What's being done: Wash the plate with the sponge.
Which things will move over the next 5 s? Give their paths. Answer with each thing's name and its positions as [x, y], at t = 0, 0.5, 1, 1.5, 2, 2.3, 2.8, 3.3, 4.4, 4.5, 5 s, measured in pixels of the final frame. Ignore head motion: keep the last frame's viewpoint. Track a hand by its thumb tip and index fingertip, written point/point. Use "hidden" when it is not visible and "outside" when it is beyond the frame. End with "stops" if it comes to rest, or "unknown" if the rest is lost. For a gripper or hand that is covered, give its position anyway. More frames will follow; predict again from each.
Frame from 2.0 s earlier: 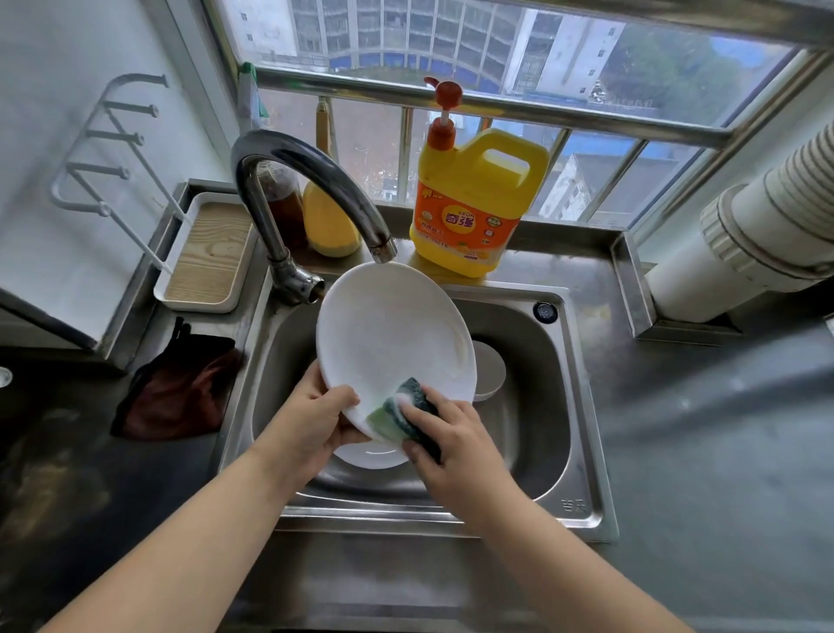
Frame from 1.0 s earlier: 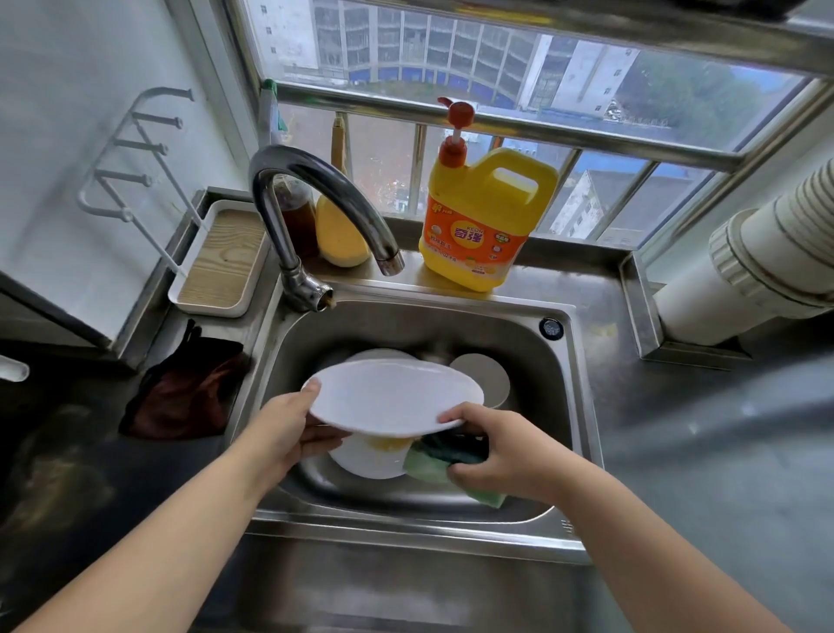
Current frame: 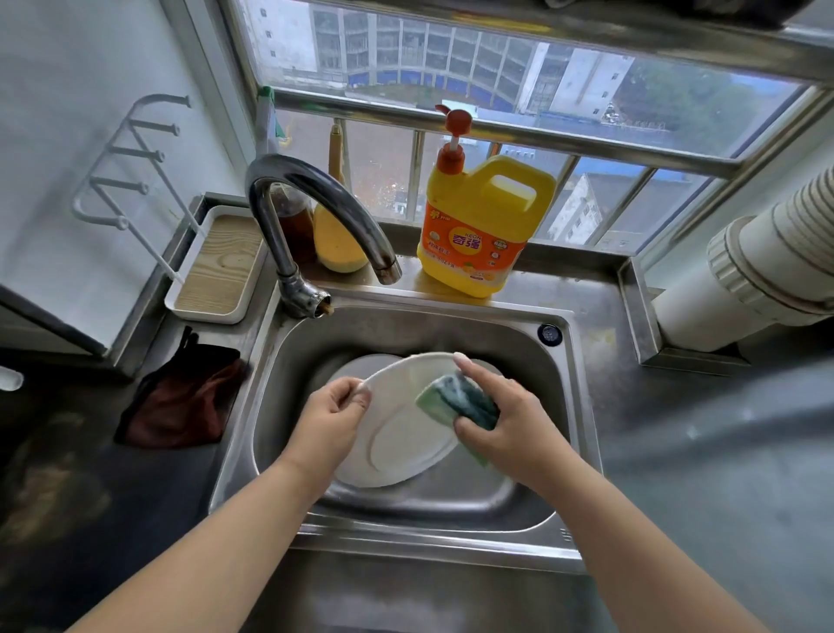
white plate: [397, 420] [415, 397] [418, 393] [406, 397] [406, 390] [398, 391] [409, 385] [414, 430] [410, 411] [403, 420] [419, 397]
green sponge: [457, 406] [457, 331] [469, 316] [464, 330] [476, 339] [454, 338] [492, 376] [469, 367] [438, 332] [417, 328] [498, 366]
left hand: [369, 388]/[375, 405] [365, 368]/[378, 382] [362, 363]/[375, 378] [353, 366]/[360, 391] [346, 361]/[352, 385] [342, 361]/[347, 389] [332, 382]/[349, 379] [384, 364]/[387, 376] [388, 357]/[405, 374] [388, 356]/[405, 372] [357, 370]/[375, 376]
right hand: [456, 420]/[451, 349] [445, 344]/[460, 301] [455, 325]/[485, 282] [447, 338]/[477, 297] [461, 345]/[492, 311] [443, 344]/[471, 301] [477, 372]/[504, 337] [462, 385]/[457, 324] [425, 335]/[457, 291] [401, 341]/[432, 289] [488, 355]/[512, 331]

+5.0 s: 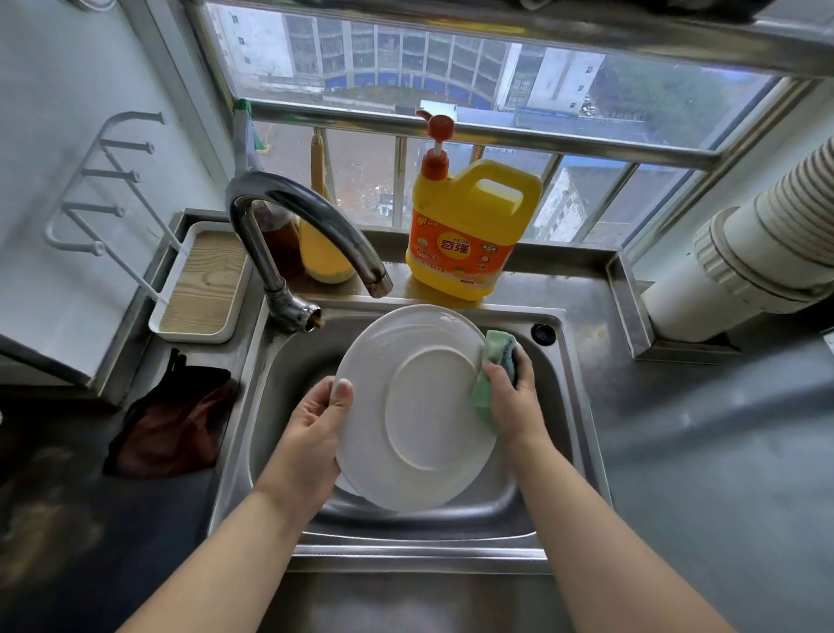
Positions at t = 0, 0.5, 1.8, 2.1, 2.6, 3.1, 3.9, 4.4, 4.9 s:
white plate: [417, 407] [410, 437] [408, 417] [415, 411] [423, 398] [411, 438] [402, 427] [407, 426] [410, 390]
green sponge: [494, 371] [439, 347] [445, 340] [463, 334] [506, 357] [431, 342] [417, 333] [424, 333] [492, 384]
left hand: [352, 385]/[371, 390] [391, 364]/[406, 378] [383, 362]/[397, 384] [372, 360]/[392, 379] [366, 396]/[373, 385] [398, 370]/[415, 384] [391, 364]/[410, 372] [383, 367]/[405, 372] [348, 362]/[366, 366]
right hand: [484, 360]/[506, 334] [421, 364]/[436, 306] [436, 343]/[461, 297] [453, 333]/[476, 295] [491, 357]/[504, 323] [412, 353]/[430, 301] [411, 346]/[428, 290] [411, 345]/[430, 289] [485, 367]/[499, 352]

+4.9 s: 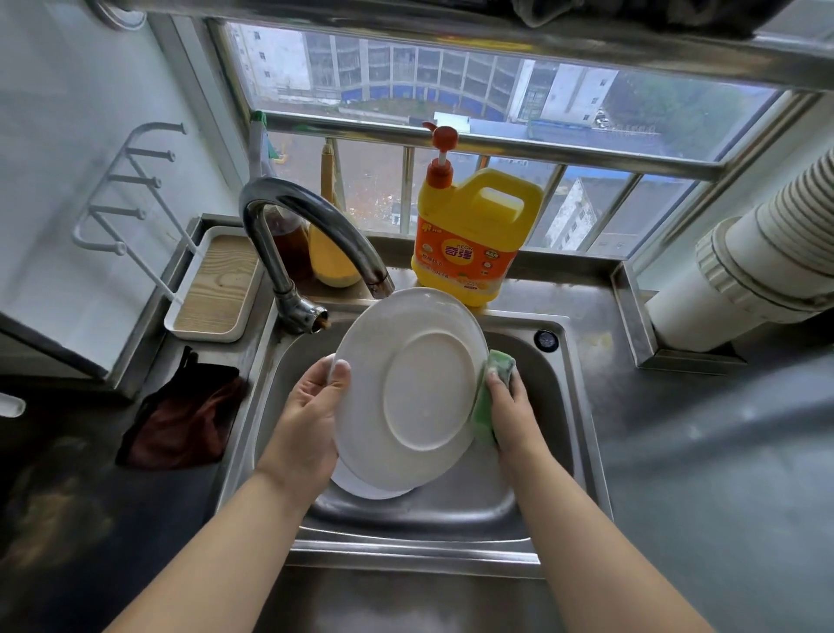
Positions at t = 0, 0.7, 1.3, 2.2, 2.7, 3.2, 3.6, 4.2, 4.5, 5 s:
white plate: [410, 390] [410, 441] [422, 411] [420, 401] [402, 399] [397, 397] [407, 397] [414, 398] [411, 403] [403, 386]
green sponge: [493, 388] [433, 355] [485, 349] [470, 370] [471, 396] [442, 416] [413, 371] [424, 353] [405, 420] [475, 362]
left hand: [350, 360]/[367, 365] [405, 374]/[416, 382] [368, 359]/[388, 373] [360, 368]/[381, 376] [336, 369]/[356, 373] [333, 364]/[350, 370] [350, 363]/[369, 372] [355, 365]/[372, 370] [339, 366]/[357, 374] [344, 369]/[360, 362]
right hand: [486, 370]/[500, 356] [418, 376]/[427, 317] [476, 341]/[499, 316] [463, 383]/[474, 353] [467, 419]/[469, 383] [446, 444]/[433, 407] [409, 393]/[406, 352] [421, 373]/[421, 331] [409, 449]/[396, 408] [467, 355]/[478, 340]

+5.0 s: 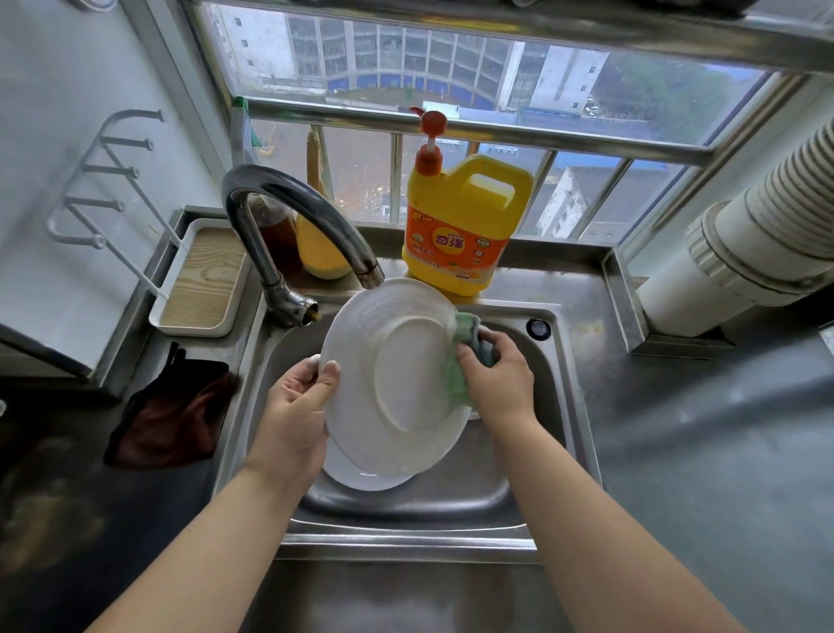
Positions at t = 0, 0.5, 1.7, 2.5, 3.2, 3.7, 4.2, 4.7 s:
white plate: [396, 377] [403, 398] [406, 390] [400, 388] [385, 420] [404, 401] [390, 395] [407, 395]
green sponge: [468, 351] [449, 329] [494, 357] [492, 357] [439, 406] [387, 436] [387, 418] [411, 389]
left hand: [336, 362]/[352, 354] [359, 374]/[376, 372] [344, 401]/[351, 375] [324, 352]/[342, 357] [358, 419]/[383, 428] [367, 449]/[365, 398] [357, 441]/[359, 387] [367, 431]/[373, 380]
right hand: [459, 344]/[470, 329] [439, 322]/[454, 301] [477, 357]/[500, 334] [474, 355]/[498, 331] [439, 441]/[436, 383] [382, 455]/[378, 412] [386, 434]/[381, 392] [411, 402]/[408, 361]

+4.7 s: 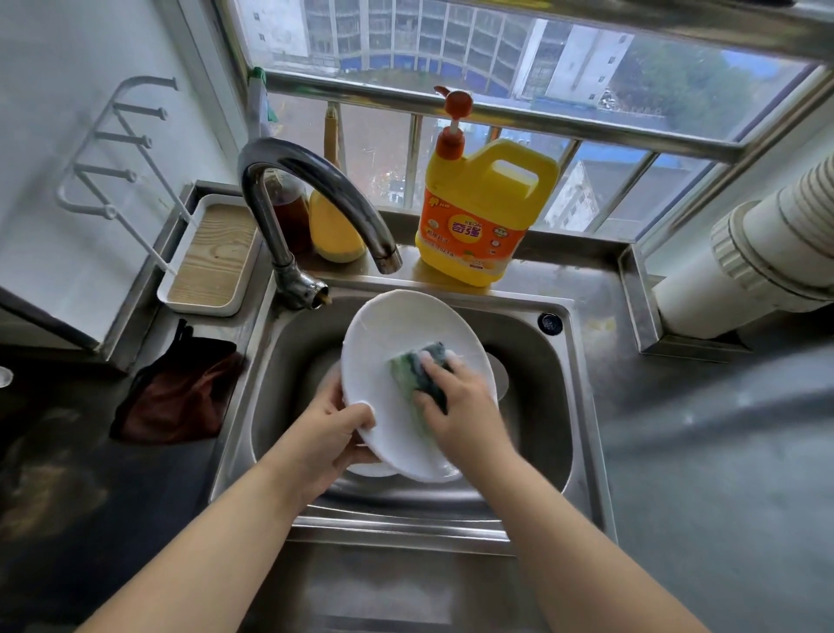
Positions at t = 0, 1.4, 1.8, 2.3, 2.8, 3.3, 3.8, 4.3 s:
white plate: [417, 384] [397, 381] [403, 369] [397, 356] [408, 372] [407, 372] [424, 416] [398, 412]
green sponge: [421, 378] [430, 424] [407, 417] [404, 406] [409, 397] [405, 397] [395, 391] [432, 438]
left hand: [376, 418]/[383, 367] [340, 368]/[352, 359] [370, 404]/[369, 355] [350, 392]/[357, 346] [350, 397]/[364, 353] [360, 401]/[365, 351] [375, 430]/[389, 383] [347, 420]/[355, 386]
right hand: [420, 391]/[418, 349] [442, 458]/[429, 405] [402, 443]/[403, 393] [420, 434]/[398, 384] [419, 424]/[400, 379] [422, 421]/[397, 374] [405, 420]/[389, 370] [443, 449]/[428, 409]

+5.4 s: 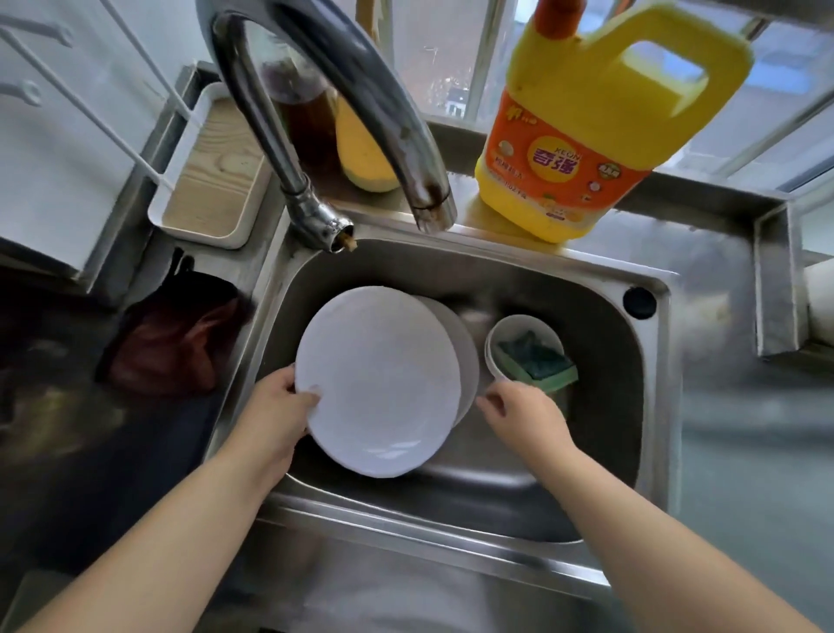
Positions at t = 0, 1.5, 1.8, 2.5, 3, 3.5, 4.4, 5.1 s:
white plate: [378, 381] [338, 389] [351, 387] [391, 367] [382, 376] hidden hidden hidden
white plate with a yellowish stain: [461, 356] [490, 401] [521, 413] [527, 398] [487, 389] [412, 381] [406, 373] [413, 365]
green sponge: [533, 364] [533, 364] [533, 364] [533, 364] [533, 364] [533, 364] [523, 354] [465, 381]
left hand: [318, 388]/[335, 367] [276, 414]/[291, 369] [295, 399]/[313, 373] [347, 363]/[336, 340] [358, 370]/[353, 354] [335, 396]/[336, 390] [350, 396]/[341, 356] [360, 403]/[360, 341]
right hand: [477, 398]/[485, 405] [548, 389]/[550, 389] [601, 406]/[616, 421] [603, 432]/[617, 447] [549, 430]/[553, 431] [469, 416]/[472, 409] [519, 372]/[526, 360] [465, 398]/[476, 342]

